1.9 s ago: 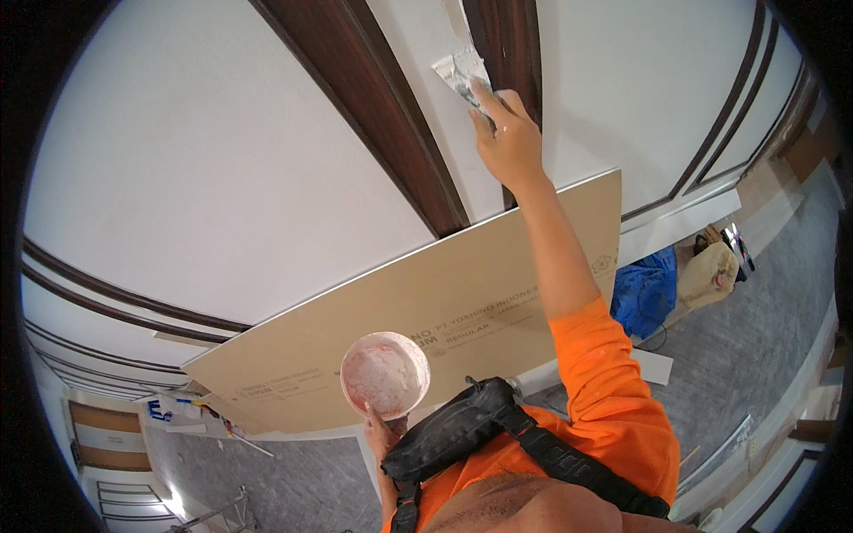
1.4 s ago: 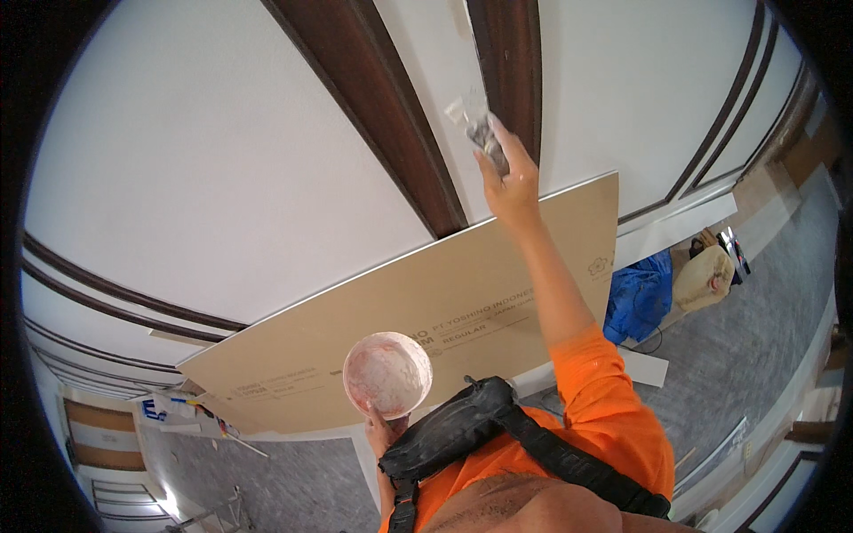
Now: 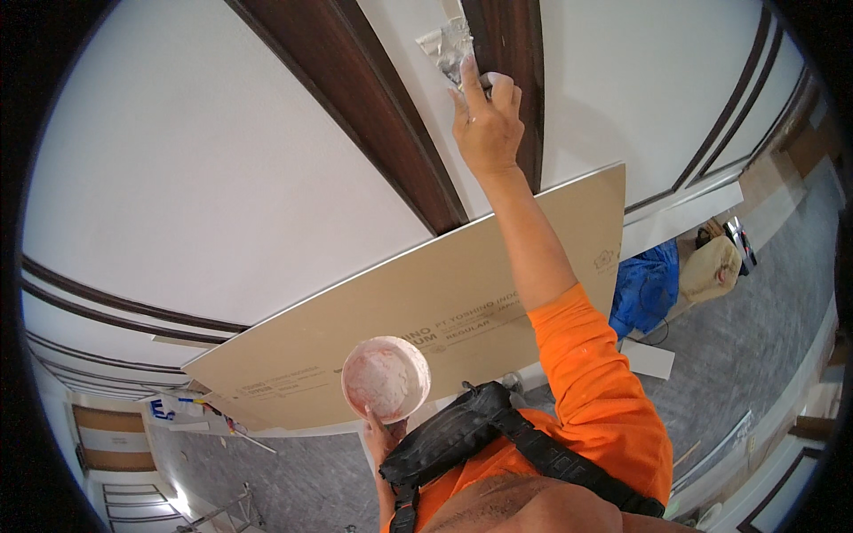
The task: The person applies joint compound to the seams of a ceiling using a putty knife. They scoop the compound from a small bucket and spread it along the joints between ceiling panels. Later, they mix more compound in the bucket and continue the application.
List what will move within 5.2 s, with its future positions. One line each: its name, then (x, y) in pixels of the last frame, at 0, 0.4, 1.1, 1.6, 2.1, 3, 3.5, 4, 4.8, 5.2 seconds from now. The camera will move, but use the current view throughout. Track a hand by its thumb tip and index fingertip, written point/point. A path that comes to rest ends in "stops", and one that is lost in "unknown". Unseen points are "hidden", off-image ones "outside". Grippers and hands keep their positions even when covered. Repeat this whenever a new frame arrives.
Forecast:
metal putty knife: (452, 57) (463, 80) (458, 78) (456, 83) (456, 69) (447, 35) (471, 117) (484, 262) outside (463, 34)
left hand: (385, 411)/(368, 406) (369, 408)/(385, 407) (398, 418)/(363, 405) (369, 411)/(380, 408) (383, 413)/(367, 409) (370, 410)/(382, 409) (369, 407)/(383, 405) (384, 405)/(390, 402) (371, 401)/(383, 396) (374, 400)/(388, 396)
right hand: (454, 97)/(462, 65) (471, 124)/(475, 90) (464, 112)/(465, 82) (466, 119)/(470, 88) (461, 106)/(465, 76) (459, 75)/(457, 44) (485, 152)/(484, 124) (487, 269)/(481, 258) outside (491, 78)/(479, 48)

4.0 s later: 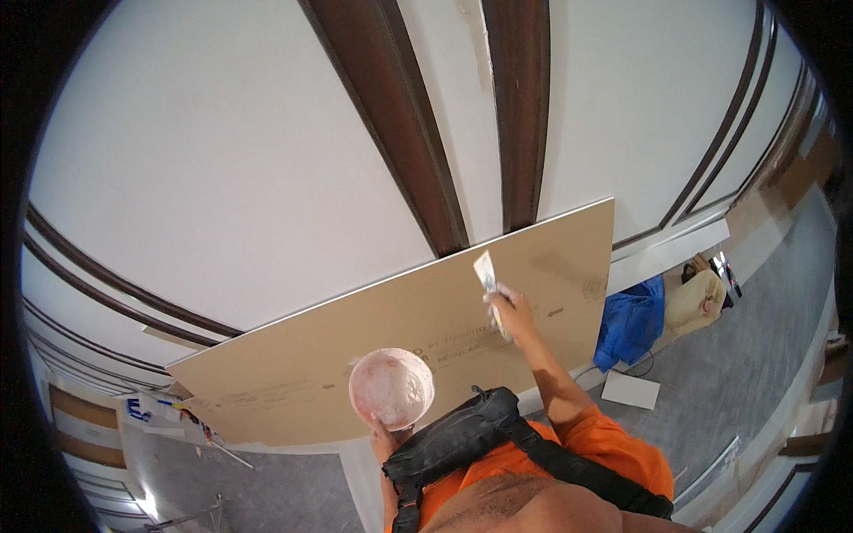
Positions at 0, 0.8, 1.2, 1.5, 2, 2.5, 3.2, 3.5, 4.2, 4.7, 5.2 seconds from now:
metal putty knife: (489, 282) outside (496, 79) (495, 132) (513, 82) outside (503, 51) outside outside (492, 91) (582, 377)
left hand: (383, 415)/(387, 415) (370, 412)/(381, 409) (372, 411)/(385, 409) (384, 411)/(387, 410) (373, 409)/(388, 410) (361, 406)/(376, 406) (357, 403)/(370, 401) (358, 405)/(371, 405) (360, 402)/(374, 402) (365, 407)/(378, 409) (372, 420)/(389, 418)
right hand: (492, 289)/(487, 280) (496, 29)/(488, 2) (514, 118)/(507, 91) (513, 170)/(506, 144) (518, 117)/(517, 93) outside (514, 83)/(514, 58) (505, 4)/outside (511, 41)/(508, 17) (503, 132)/(501, 105) (556, 392)/(567, 377)

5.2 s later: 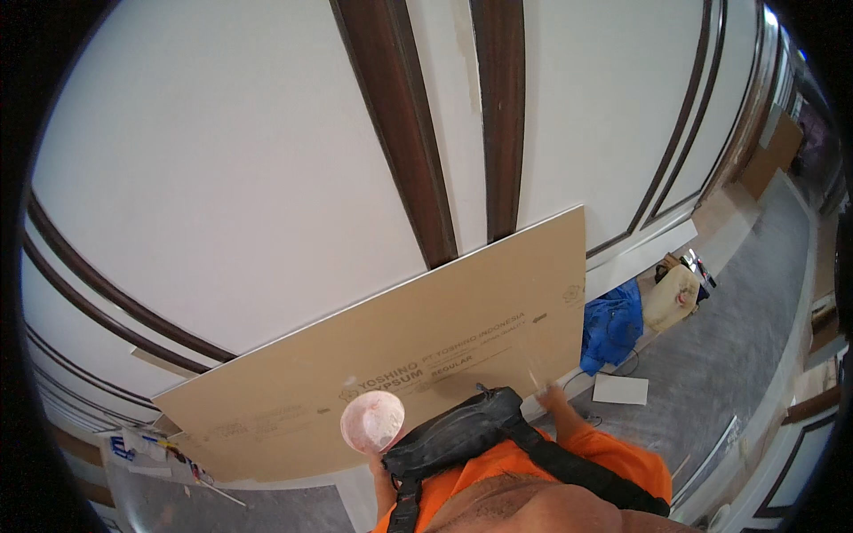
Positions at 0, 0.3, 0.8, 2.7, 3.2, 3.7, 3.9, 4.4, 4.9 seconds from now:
small pink compound bucket: (372, 421) (335, 470) (322, 468) outside outside outside outside outside outside
metal putty knife: (538, 385) (509, 406) (449, 441) hidden hidden hidden hidden (228, 491) (194, 492)
left hand: (349, 448)/(363, 447) (327, 469)/(341, 471) (306, 478)/(319, 480) outside outside outside outside outside outside
right hand: (517, 403)/(524, 388) (534, 488)/(540, 489) (443, 461)/(457, 456) unknown

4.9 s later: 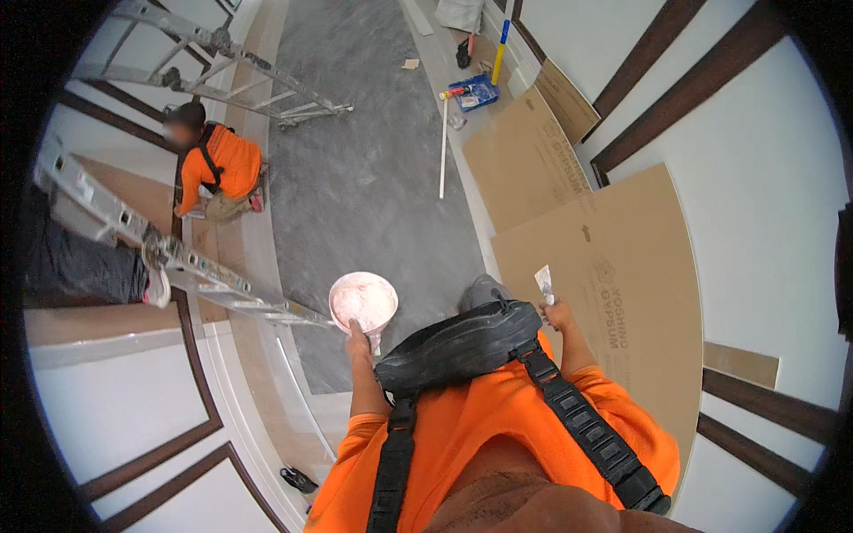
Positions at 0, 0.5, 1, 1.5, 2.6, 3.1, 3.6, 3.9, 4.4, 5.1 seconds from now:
small pink compound bucket: (363, 302) (344, 249) (309, 138) (327, 28) outside outside outside stops
metal putty knife: (546, 286) (519, 191) (457, 83) (435, 73) outside outside outside outside stops
left hand: (349, 321)/(359, 333) (341, 268)/(356, 282) (313, 145)/(319, 161) (316, 28)/(320, 39) outside outside outside stops
right hand: (536, 304)/(540, 308) (514, 205)/(522, 210) (458, 90)/(465, 99) (429, 73)/(433, 81) outside outside outside outside outside outside

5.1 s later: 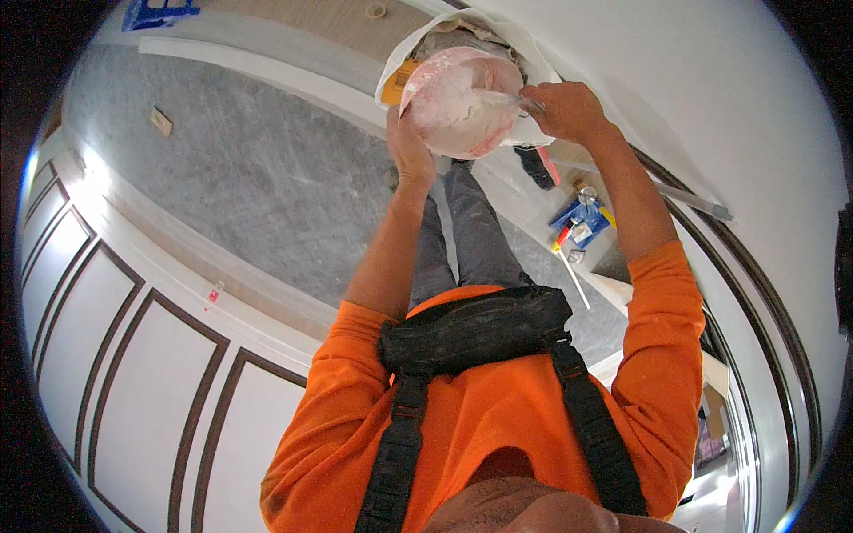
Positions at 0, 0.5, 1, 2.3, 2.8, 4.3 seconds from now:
small pink compound bucket: (461, 103) (461, 117) (453, 103) (451, 118) (449, 123) (447, 125)
metal putty knife: (507, 100) (511, 121) (504, 110) (485, 125) (496, 112) (501, 120)
left hand: (403, 106)/(415, 95) (402, 111)/(415, 107) (397, 115)/(412, 114) (403, 135)/(408, 131) (398, 133)/(402, 129) (398, 136)/(401, 133)
right hand: (531, 109)/(529, 97) (535, 129)/(533, 105) (520, 125)/(519, 107) (500, 144)/(504, 130) (513, 128)/(511, 111) (512, 142)/(515, 125)

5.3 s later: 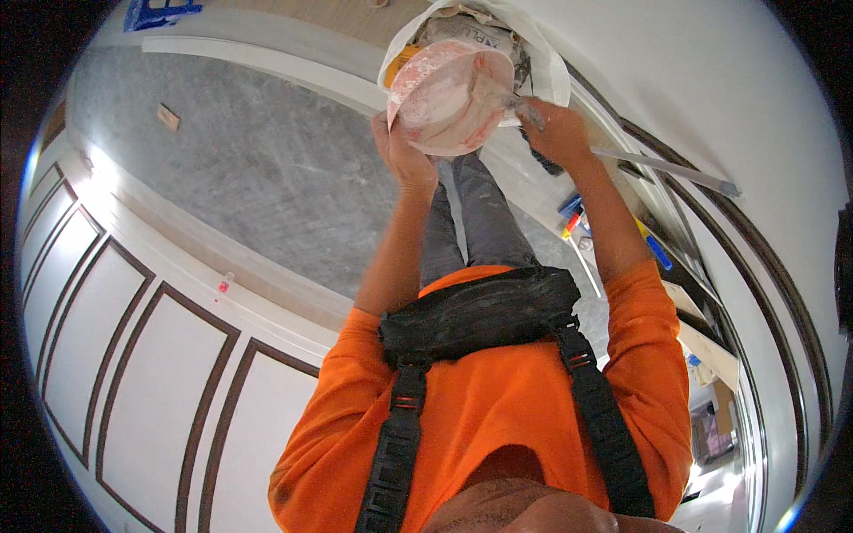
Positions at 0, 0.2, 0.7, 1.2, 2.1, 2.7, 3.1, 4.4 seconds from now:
small pink compound bucket: (450, 99) (449, 92) (443, 91) (362, 117) (397, 132) (382, 151) (383, 149) (374, 165)
metal putty knife: (510, 103) (481, 128) (460, 141) (551, 98) (523, 99) (530, 88) (523, 89) (486, 107)
left hand: (396, 114)/(400, 106) (394, 110)/(398, 104) (383, 115)/(386, 100) (319, 150)/(321, 135) (353, 156)/(359, 143) (346, 181)/(347, 169) (343, 177)/(348, 167) (335, 194)/(339, 181)
right hand: (518, 116)/(524, 100) (490, 142)/(496, 130) (480, 153)/(476, 162) (538, 107)/(552, 92) (525, 114)/(532, 103) (531, 105)/(539, 86) (528, 107)/(537, 92) (496, 116)/(490, 98)

